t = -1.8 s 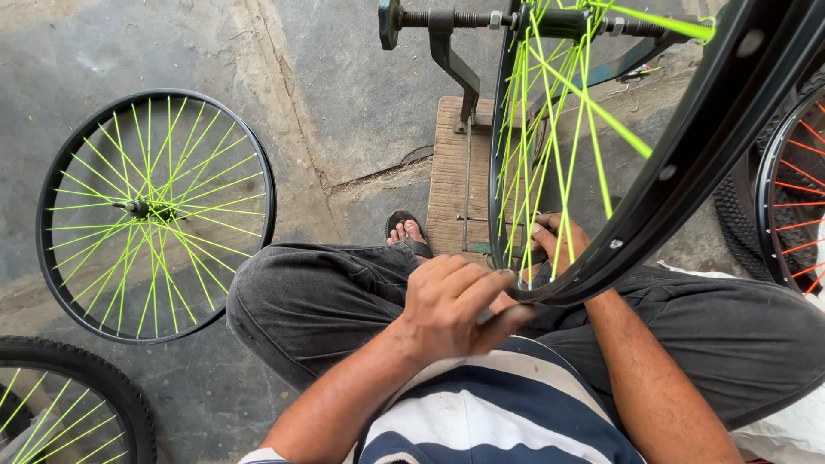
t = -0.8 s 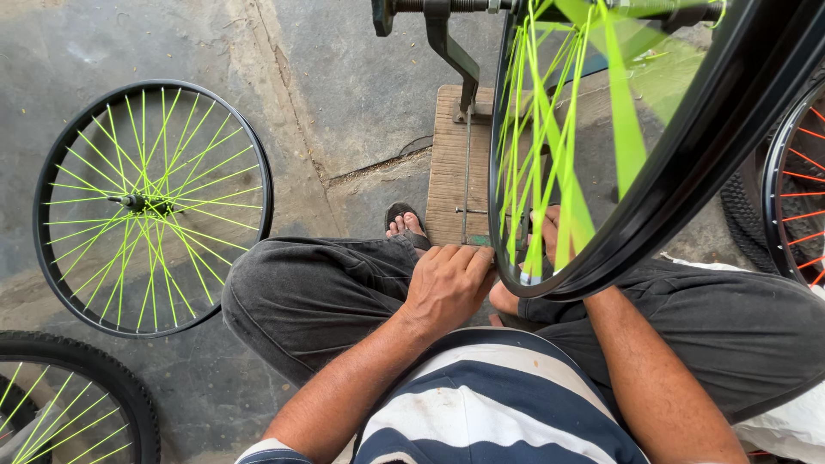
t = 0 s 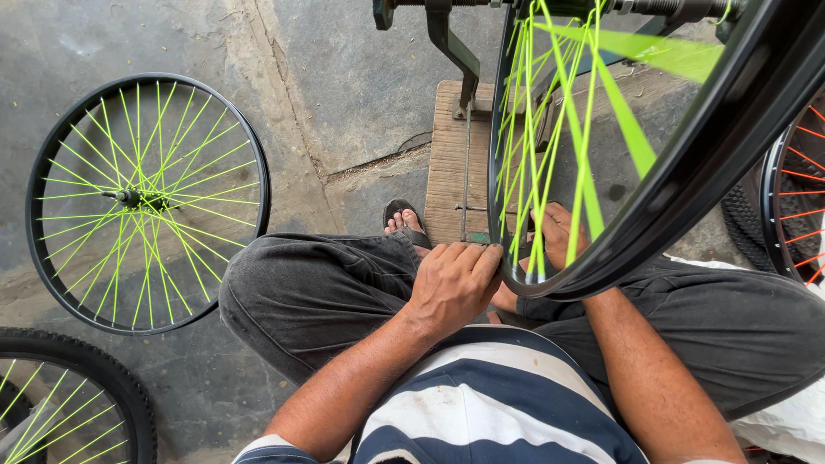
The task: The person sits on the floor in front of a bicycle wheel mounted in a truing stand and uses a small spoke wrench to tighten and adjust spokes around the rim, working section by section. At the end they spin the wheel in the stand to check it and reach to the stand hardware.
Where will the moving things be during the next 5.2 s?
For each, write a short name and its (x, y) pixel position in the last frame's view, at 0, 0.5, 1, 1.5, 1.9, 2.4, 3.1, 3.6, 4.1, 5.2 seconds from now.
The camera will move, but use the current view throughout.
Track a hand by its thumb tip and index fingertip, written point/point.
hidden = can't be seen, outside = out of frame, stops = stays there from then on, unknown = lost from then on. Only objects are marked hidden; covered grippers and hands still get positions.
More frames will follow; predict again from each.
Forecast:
black bicycle wheel with neon green spokes: (616, 129) (621, 125) (620, 71) (619, 81) (619, 81) (617, 77) (622, 73) (624, 68) (623, 70) (621, 80)
small round metal spoke wrench: hidden (535, 235) (534, 207) (526, 205) (524, 198) (543, 185) (538, 211) (526, 201) (523, 202) (548, 182)
left hand: (498, 274)/(497, 248) (516, 295)/(507, 263) (535, 173)/(516, 124) (535, 171)/(516, 121) (534, 170)/(514, 120) (528, 155)/(523, 137) (535, 203)/(509, 183) (528, 165)/(506, 116) (529, 172)/(513, 126) (525, 160)/(525, 144)
right hand: (533, 206)/(526, 214) (536, 204)/(528, 215) (536, 200)/(534, 180) (526, 202)/(522, 184) (505, 195)/(525, 181) (545, 191)/(544, 173) (539, 212)/(543, 194) (522, 194)/(519, 175) (524, 193)/(525, 179) (550, 191)/(553, 175)

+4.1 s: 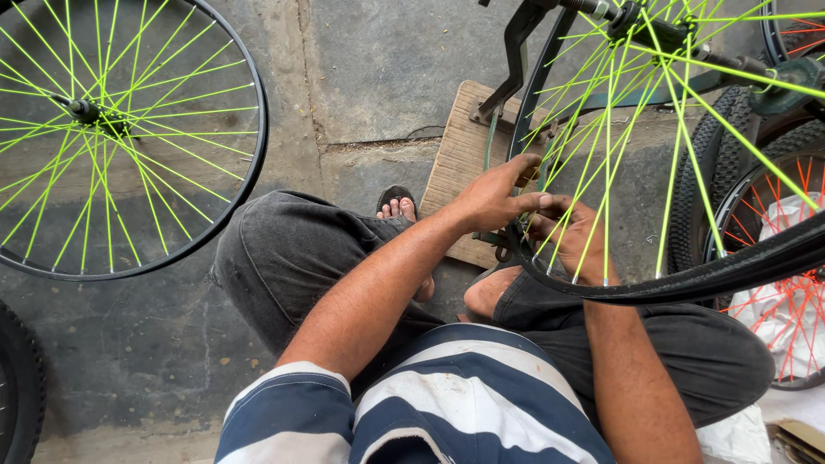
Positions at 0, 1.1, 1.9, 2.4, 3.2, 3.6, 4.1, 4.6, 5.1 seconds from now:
black bicycle wheel with neon green spokes: (655, 129) (655, 137) (655, 134) (659, 110) (714, 143) (650, 157) (650, 167) (646, 167) (667, 163)
small round metal spoke wrench: (530, 224) (562, 211) (533, 228) (524, 224) (551, 234) (563, 238) (549, 238) (549, 238) (550, 228)
left hand: (556, 199)/(543, 152) (553, 187)/(549, 171) (543, 208)/(553, 198) (529, 242)/(545, 225) (610, 276)/(612, 236) (509, 272)/(525, 245) (513, 279)/(522, 258) (507, 276)/(521, 256) (531, 275)/(538, 251)
right hand: (534, 216)/(535, 203) (562, 220)/(568, 206) (535, 228)/(540, 213) (542, 243)/(542, 231) (534, 204)/(540, 190) (564, 243)/(573, 233) (555, 240)/(565, 232) (552, 238)/(562, 232) (555, 227)/(562, 216)

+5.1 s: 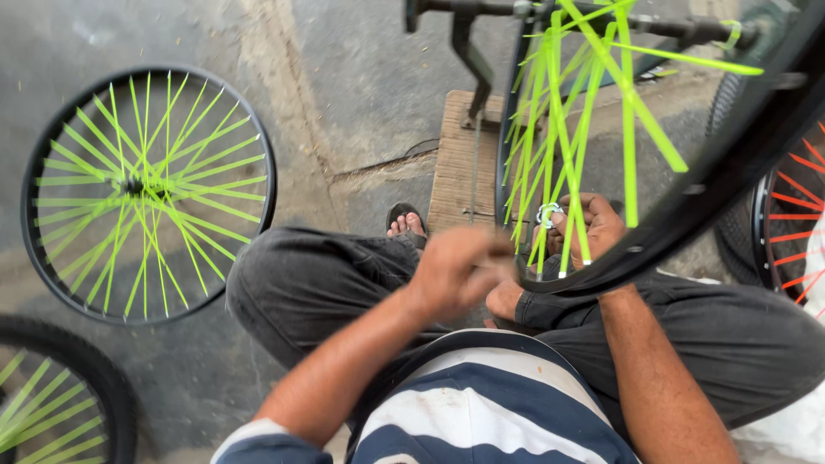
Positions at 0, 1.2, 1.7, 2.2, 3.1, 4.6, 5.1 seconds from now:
black bicycle wheel with neon green spokes: (625, 129) (632, 104) (628, 105) (625, 109) stops
small round metal spoke wrench: (550, 215) (529, 224) (538, 223) (525, 224) (538, 247) (527, 222) (529, 221)
left hand: (507, 269)/(511, 243) (526, 219)/(512, 185) (541, 193)/(529, 145) (539, 187)/(525, 142) (549, 200)/(535, 151) (542, 191)/(523, 134) (540, 190)/(521, 133)
right hand: (553, 214)/(562, 200) (536, 229)/(521, 198) (546, 211)/(543, 193) (528, 219)/(523, 206) (546, 256)/(530, 224) (526, 216)/(526, 206) (515, 216)/(520, 206)

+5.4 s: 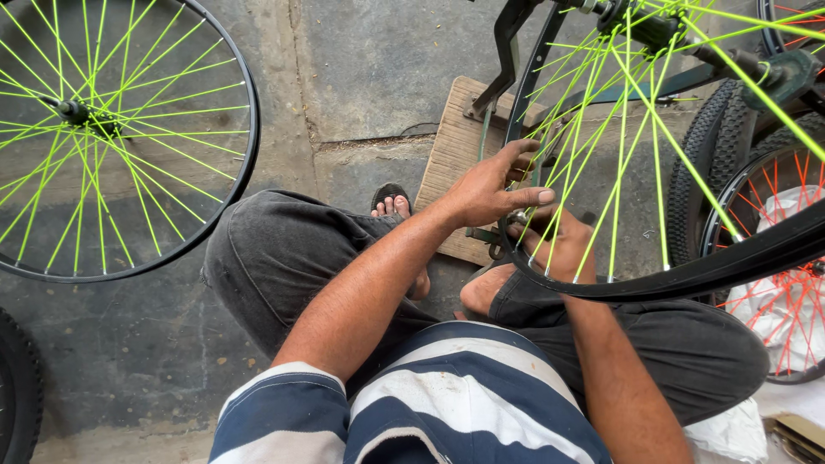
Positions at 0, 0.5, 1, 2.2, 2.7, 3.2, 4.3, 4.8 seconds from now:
black bicycle wheel with neon green spokes: (647, 129) (647, 127) (668, 83) (707, 11) (642, 132) (643, 142) (664, 143) (640, 123)
small round metal spoke wrench: (523, 224) (523, 219) (528, 208) hidden hidden (552, 219) hidden (524, 214)
left hand: (559, 196)/(540, 135) (537, 192)/(538, 180) (532, 222)/(521, 199) (540, 283)/(553, 261) (509, 270)/(520, 247) (504, 271)/(516, 247) (523, 234)/(525, 208) (547, 187)/(531, 151)
right hand: (518, 229)/(528, 217) (522, 218)/(521, 201) (515, 214)/(520, 202) (559, 212)/(564, 196) (561, 232)/(568, 218) (553, 219)/(554, 212) (539, 216)/(535, 195) (520, 213)/(525, 203)

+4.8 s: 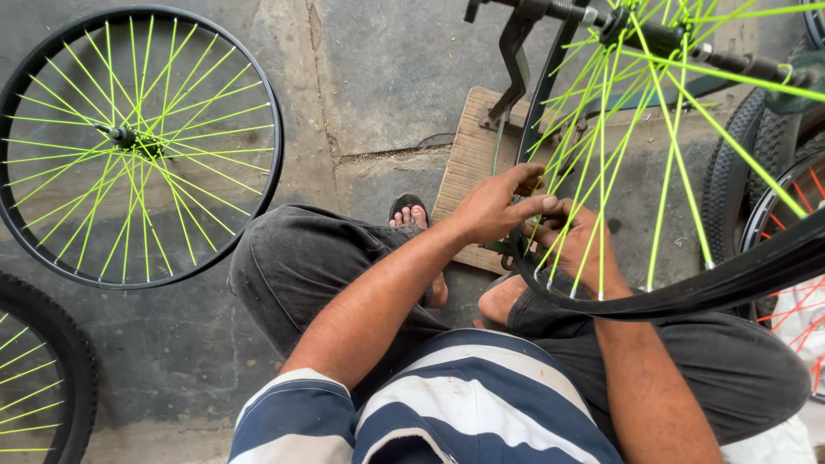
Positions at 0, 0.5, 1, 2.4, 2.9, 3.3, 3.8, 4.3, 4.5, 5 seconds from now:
black bicycle wheel with neon green spokes: (651, 135) (656, 135) (659, 138) (661, 136) (664, 145) (664, 140) (662, 139) (661, 151) (660, 157) (657, 148)
left hand: (554, 203)/(540, 165) (555, 200)/(542, 165) (557, 201)/(542, 164) (563, 214)/(549, 182) (565, 220)/(557, 196) (561, 218)/(549, 188) (563, 216)/(551, 182) (563, 214)/(550, 178) (561, 216)/(548, 182) (556, 201)/(552, 185)
right hand: (531, 227)/(536, 217) (527, 229)/(524, 206) (524, 228)/(529, 215) (535, 228)/(528, 220) (531, 251)/(528, 228) (517, 238)/(525, 224) (536, 229)/(531, 220) (531, 237)/(525, 226) (521, 226)/(526, 223) (546, 224)/(542, 208)

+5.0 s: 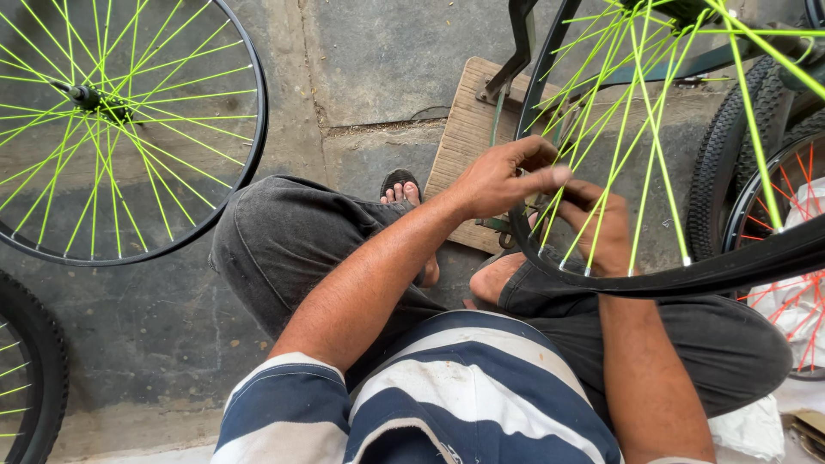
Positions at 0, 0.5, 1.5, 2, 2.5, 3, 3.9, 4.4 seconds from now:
black bicycle wheel with neon green spokes: (664, 122) (657, 135) (661, 153) (631, 154) (634, 156) (658, 156) (640, 162) (640, 162)
small round metal spoke wrench: (541, 206) (547, 203) (553, 179) (570, 214) (566, 214) (570, 213) (560, 210) (549, 219)
left hand: (569, 172)/(561, 157) (550, 182)/(560, 158) (623, 321)/(624, 263) (510, 268)/(519, 240) (514, 270)/(524, 244) (681, 113)/(687, 55) (483, 186)/(470, 180) (488, 196)/(474, 184)
right hand: (551, 198)/(547, 182) (529, 196)/(534, 169) (551, 184)/(553, 173) (570, 220)/(576, 215) (571, 212)/(579, 202) (572, 212)/(579, 206) (552, 210)/(546, 211) (541, 213)/(533, 215)

